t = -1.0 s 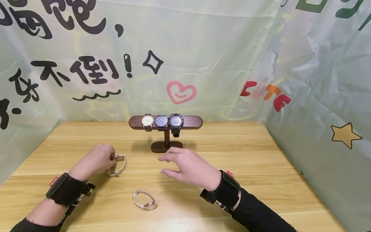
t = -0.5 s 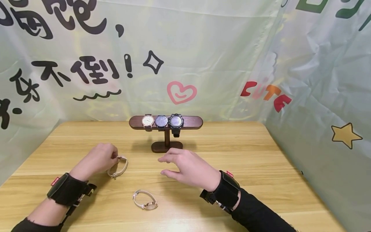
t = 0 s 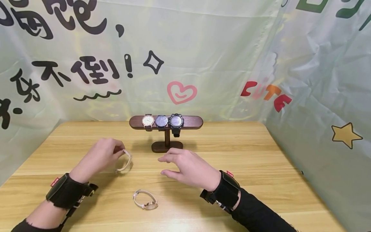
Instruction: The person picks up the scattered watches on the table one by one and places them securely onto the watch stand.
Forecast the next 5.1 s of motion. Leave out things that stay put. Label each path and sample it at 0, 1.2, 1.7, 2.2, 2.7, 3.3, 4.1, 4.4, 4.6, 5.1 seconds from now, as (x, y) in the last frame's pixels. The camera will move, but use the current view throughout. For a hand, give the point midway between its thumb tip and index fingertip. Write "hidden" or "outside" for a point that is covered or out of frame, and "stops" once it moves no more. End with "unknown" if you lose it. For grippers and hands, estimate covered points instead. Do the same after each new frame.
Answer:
cream-dial watch with beige strap: (125, 159) (141, 152) (149, 157) (154, 157) (158, 156) (161, 157) (160, 152) (161, 153) (163, 153) (165, 153)
left hand: (127, 154) (140, 147) (145, 154) (149, 158) (154, 164) (161, 167) (161, 164) stops
right hand: (162, 168) (160, 163) (158, 168) (162, 163) (167, 155) (167, 153) (163, 154) (163, 155) stops

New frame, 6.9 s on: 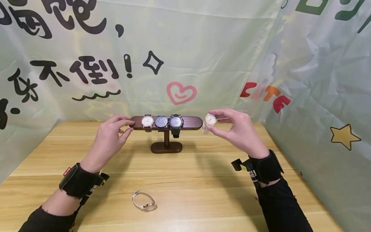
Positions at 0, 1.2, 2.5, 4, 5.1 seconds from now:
cream-dial watch with beige strap: (210, 121) (203, 121) (192, 122) (187, 123) (187, 123)
right hand: (213, 123) (205, 122) (194, 124) (189, 124) (185, 129)

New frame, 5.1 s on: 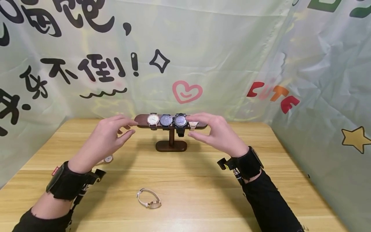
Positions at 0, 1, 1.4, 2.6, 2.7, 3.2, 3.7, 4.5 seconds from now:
small white-dial watch with pale strap: (108, 159) (108, 159) (108, 159) (108, 159) (108, 159) (105, 159) (107, 160) (122, 150)
left hand: (138, 129) (121, 136) (110, 144) (104, 158) (103, 158) (103, 158) (106, 157) (121, 146)
right hand: (190, 128) (169, 156) (161, 169) (152, 185) (152, 185) (152, 185) (153, 185) (155, 178)

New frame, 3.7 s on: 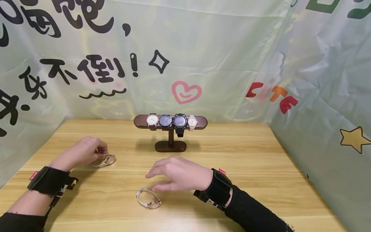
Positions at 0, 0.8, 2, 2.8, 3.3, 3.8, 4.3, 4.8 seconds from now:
small white-dial watch with pale strap: (107, 160) (121, 150) (144, 146) (155, 148) (157, 150) (157, 152) (162, 146) (163, 144)
left hand: (106, 158) (120, 147) (142, 143) (155, 143) (156, 143) (158, 141) (159, 140) (163, 145)
right hand: (152, 185) (154, 178) (156, 154) (158, 151) (157, 152) (158, 153) (163, 146) (165, 144)

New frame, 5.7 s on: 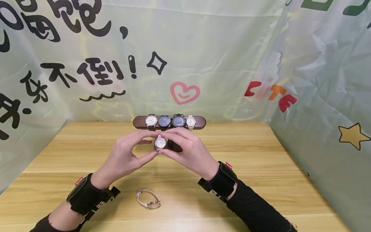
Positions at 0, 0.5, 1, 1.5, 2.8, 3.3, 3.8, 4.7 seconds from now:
small white-dial watch with pale strap: (161, 143) (160, 143) (159, 144) (157, 142) (140, 131) (130, 125) (125, 121) (132, 121)
left hand: (162, 145) (161, 145) (160, 145) (159, 145) (142, 134) (131, 127) (127, 124) (134, 122)
right hand: (162, 144) (162, 144) (162, 145) (163, 146) (175, 134) (192, 124) (202, 122) (203, 123)

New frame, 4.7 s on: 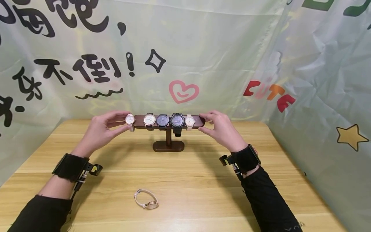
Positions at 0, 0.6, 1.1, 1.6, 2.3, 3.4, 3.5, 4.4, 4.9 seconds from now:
small white-dial watch with pale strap: (130, 120) (133, 120) (135, 121) stops
left hand: (132, 121) (135, 122) (138, 122) (140, 122) (140, 123) (138, 122) (138, 123) (158, 169) (161, 191)
right hand: (202, 123) (202, 123) (202, 123) (202, 122) (202, 123) (202, 122) (202, 122) (185, 139) (176, 152)

